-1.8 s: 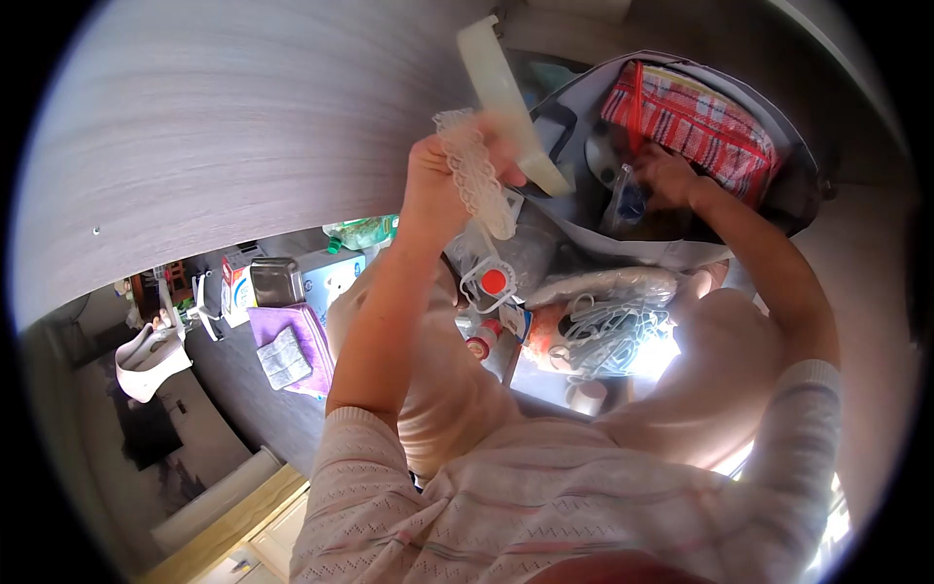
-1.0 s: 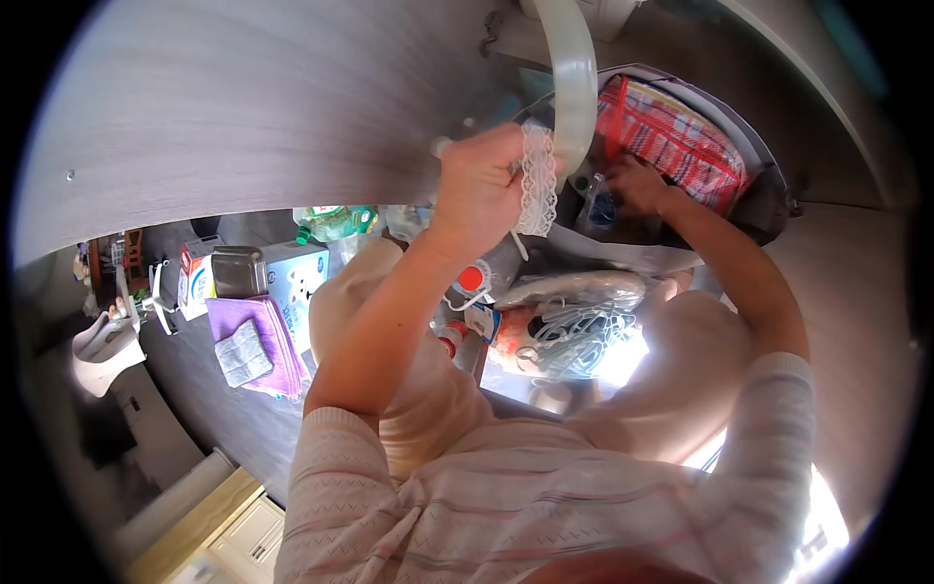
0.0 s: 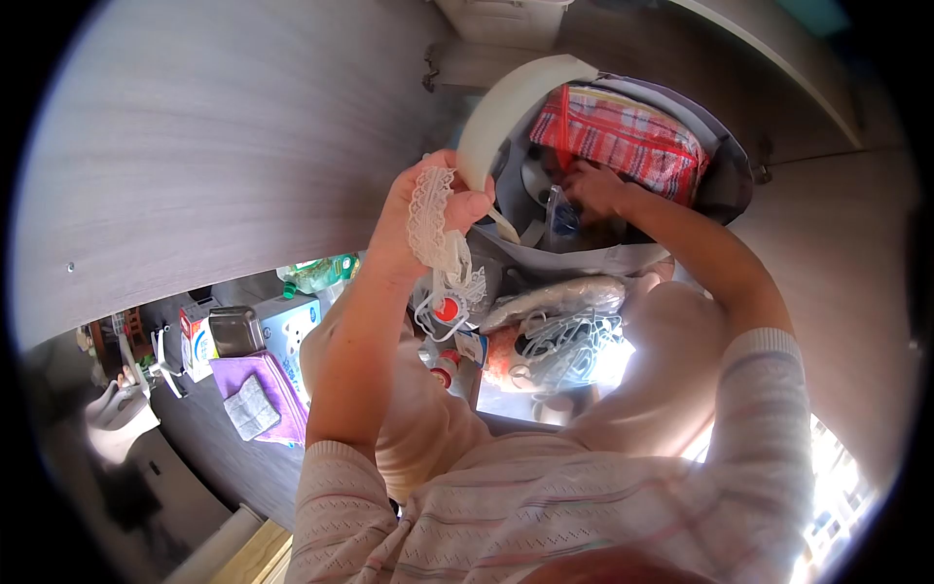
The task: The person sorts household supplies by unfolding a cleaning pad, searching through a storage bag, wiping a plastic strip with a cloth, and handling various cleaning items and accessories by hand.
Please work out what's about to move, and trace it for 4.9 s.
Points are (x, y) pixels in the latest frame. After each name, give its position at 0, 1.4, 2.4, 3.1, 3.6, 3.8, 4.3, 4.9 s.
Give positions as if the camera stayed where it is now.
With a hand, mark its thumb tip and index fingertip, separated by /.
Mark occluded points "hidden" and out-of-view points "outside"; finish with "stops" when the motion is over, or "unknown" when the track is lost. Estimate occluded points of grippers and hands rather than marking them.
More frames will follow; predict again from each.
translucent white plastic strip: (486, 128) (346, 145) (361, 164) (364, 166) (358, 165) (334, 164) (395, 262) (459, 318)
white lace ribbon: (441, 237) (375, 241) (372, 246) (349, 232) (348, 231) (348, 240) (325, 298) (358, 299)
left hand: (486, 196)/(485, 177) (332, 150)/(397, 107) (322, 168)/(402, 113) (265, 172)/(337, 101) (265, 164)/(325, 98) (255, 169)/(315, 101) (217, 225)/(277, 147) (336, 219)/(375, 180)
right hand: (588, 223)/(567, 204) (583, 222)/(566, 201) (585, 224)/(567, 202) (570, 223)/(562, 193) (573, 224)/(561, 197) (557, 223)/(541, 195) (488, 319)/(484, 310) (524, 378)/(511, 368)

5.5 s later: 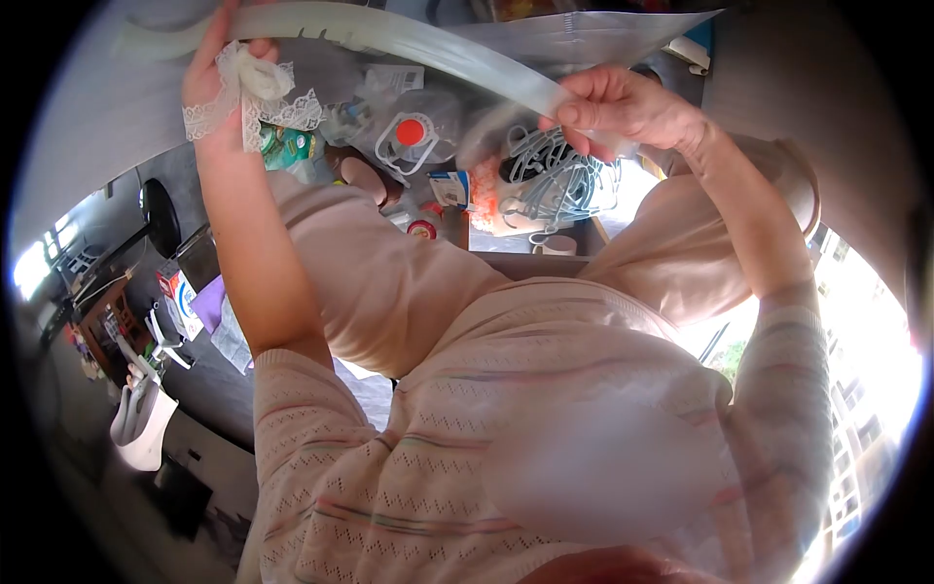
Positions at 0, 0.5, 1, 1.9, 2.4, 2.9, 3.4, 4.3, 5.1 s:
translucent white plastic strip: (391, 32) (385, 40) (395, 16) (400, 22) (401, 17) (393, 21) (373, 19) (304, 35) (308, 56)
white lace ribbon: (255, 88) (261, 93) (257, 95) (250, 92) (249, 88) (245, 91) (323, 77) (403, 13) hidden
left hand: (212, 19)/outside (225, 18)/outside (221, 26)/outside (227, 38)/outside (223, 34)/outside (218, 41)/(224, 0) outside (204, 24)/outside (234, 43)/outside
right hand: (562, 115)/(546, 131) (557, 82)/(532, 67) (559, 85)/(549, 103) (575, 87)/(566, 104) (596, 73)/(580, 87) (592, 63)/(576, 80) (553, 43)/(553, 56) outside (356, 133)/(358, 119)

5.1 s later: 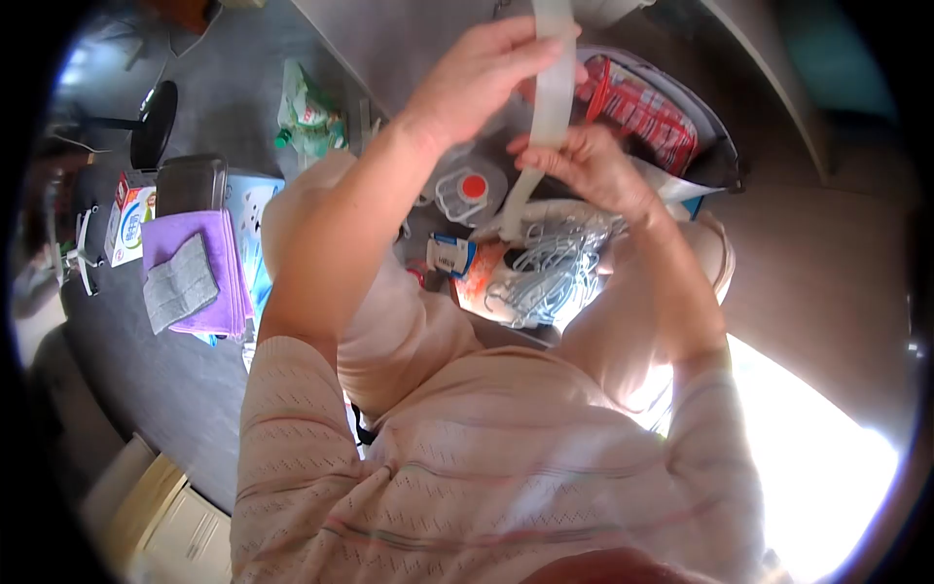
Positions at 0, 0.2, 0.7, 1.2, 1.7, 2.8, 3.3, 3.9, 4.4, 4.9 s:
translucent white plastic strip: (553, 91) (571, 73) (617, 110) (614, 138) (605, 140) (657, 162) (620, 148) (605, 144) (601, 135) (596, 132)
left hand: (558, 46)/(578, 40) (576, 71)/(598, 77) (599, 118)/(607, 148) (585, 114)/(612, 146) (602, 135)/(605, 148) (534, 235)/(537, 239) (472, 194)/(505, 168) (457, 183)/(493, 142) (453, 161)/(482, 127) (453, 162)/(481, 130)
right hand: (526, 160)/(516, 151) (571, 173)/(551, 143) (660, 96)/(638, 75) (640, 121)/(629, 118) (636, 122)/(621, 113) (790, 146)/(788, 142) (780, 156)/(777, 152) (772, 140)/(769, 140) (770, 138)/(766, 139) (766, 133)/(761, 132)

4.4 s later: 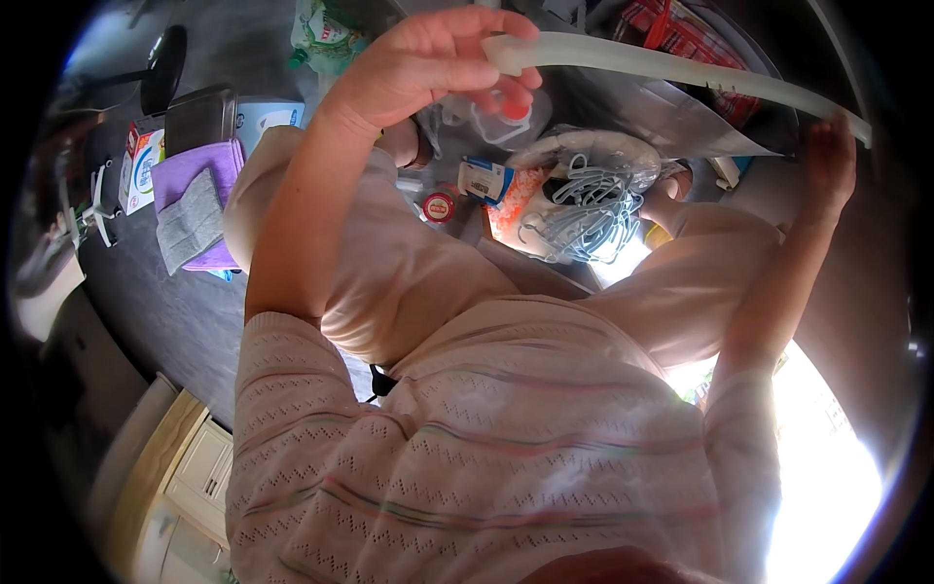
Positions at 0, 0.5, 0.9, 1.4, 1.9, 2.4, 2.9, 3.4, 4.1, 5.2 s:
translucent white plastic strip: (671, 67) (665, 62) (665, 64) (662, 99) (640, 89) (627, 148) (547, 82) (588, 237) (704, 309) (769, 186)
large silver-gray storage bag: (671, 91) (671, 91) (671, 91) (671, 91) (671, 91) (671, 91) (671, 91) (671, 91) (671, 91) (705, 76)
left hand: (495, 69)/(533, 35) (495, 71)/(531, 37) (488, 71)/(523, 46) (507, 118)/(525, 104) (505, 179)/(518, 171) (457, 123)/(462, 111) (243, 264)/(245, 248) (343, 257)/(336, 244) (702, 365)/(740, 255) (774, 162)/(770, 143)
right hand: (843, 121)/(838, 120) (839, 114)/(834, 111) (837, 111)/(833, 106) (847, 112)/(837, 98) (815, 74)/(805, 72) (725, 33)/(684, 7) (591, 103)/(545, 114) (625, 108)/(570, 114) (710, 302)/(654, 326) (849, 178)/(830, 174)

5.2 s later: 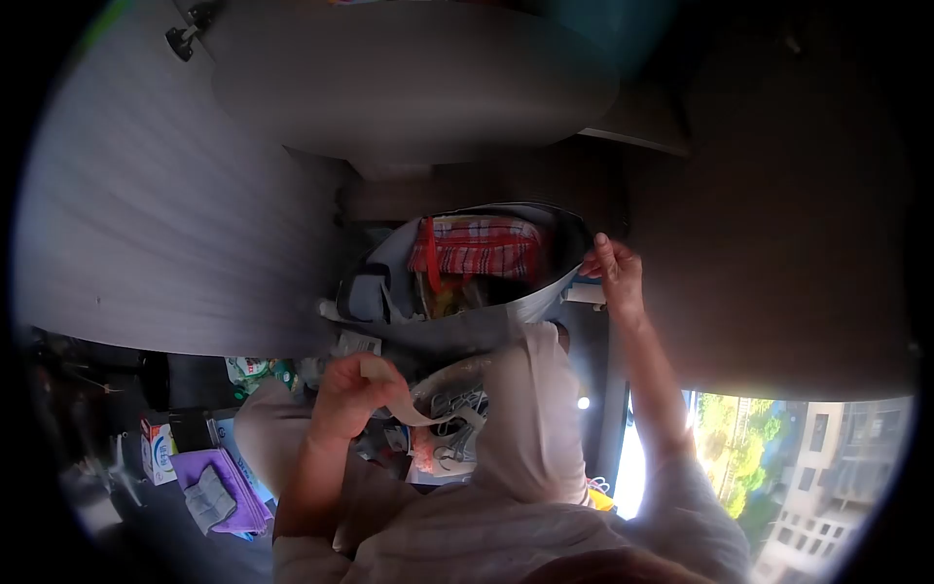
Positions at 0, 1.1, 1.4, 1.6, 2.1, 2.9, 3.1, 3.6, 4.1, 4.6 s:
translucent white plastic strip: (404, 406) (378, 344) (373, 342) (373, 354) (353, 438) (317, 443) (314, 433) (290, 418) (307, 446) (297, 451)
large silver-gray storage bag: (467, 277) (479, 313) (479, 315) (532, 297) stops
teal cleaning cloth: hidden hidden hidden hidden hidden (430, 391) (443, 388) (425, 382) (313, 441) (293, 416)
plastic-wrapped gray slippers: (452, 380) (452, 380) (452, 380) (452, 380) (425, 384) (400, 431) (379, 413) stops
left hand: (394, 391)/(390, 379) (366, 349)/(369, 340) (359, 358)/(364, 346) (362, 381)/(370, 370) (294, 473)/(309, 467) (258, 477)/(267, 467) (259, 463)/(267, 451) (271, 414)/(281, 408) (287, 416)/(301, 408) (272, 418)/(280, 408)
right hand: (599, 237)/(591, 251) (498, 275)/(479, 270) (505, 255)/(489, 250) (533, 213)/(529, 210) (434, 372)/(423, 354) (440, 450)/(444, 442) (452, 405)/(464, 392) (441, 374)/(444, 371) (314, 453)/(302, 434) (286, 427)/(276, 423)

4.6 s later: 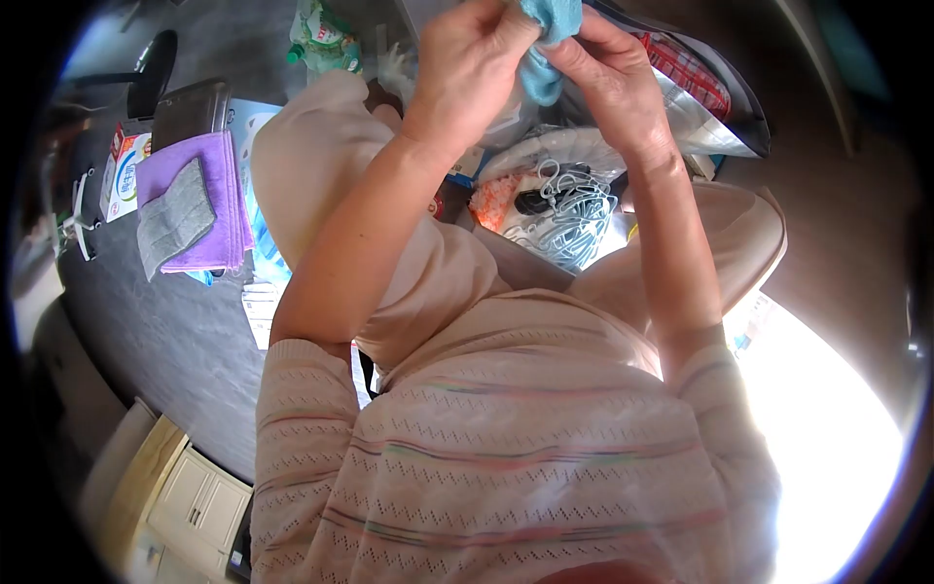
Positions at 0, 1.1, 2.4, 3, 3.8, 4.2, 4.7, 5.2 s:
translucent white plastic strip: (511, 95) (561, 164) (504, 68) (515, 85) (551, 86) (542, 103) (545, 109) (548, 108)
teal cleaning cloth: (546, 41) (510, 162) (573, 130) (515, 163) (566, 136) (598, 160) (626, 142) (628, 142)
left hand: (528, 18)/(544, 16) outside outside outside/(532, 17) (565, 69)/(563, 77) (566, 63)/(568, 74) (569, 78)/(574, 86) (561, 47)/(564, 60)
right hand: (547, 43)/(533, 27) (541, 62)/(506, 82) (608, 143)/(583, 119) (503, 150)/(506, 153) (578, 141)/(564, 161) (633, 121)/(615, 114) (708, 158)/(666, 100) (587, 144)/(591, 89)

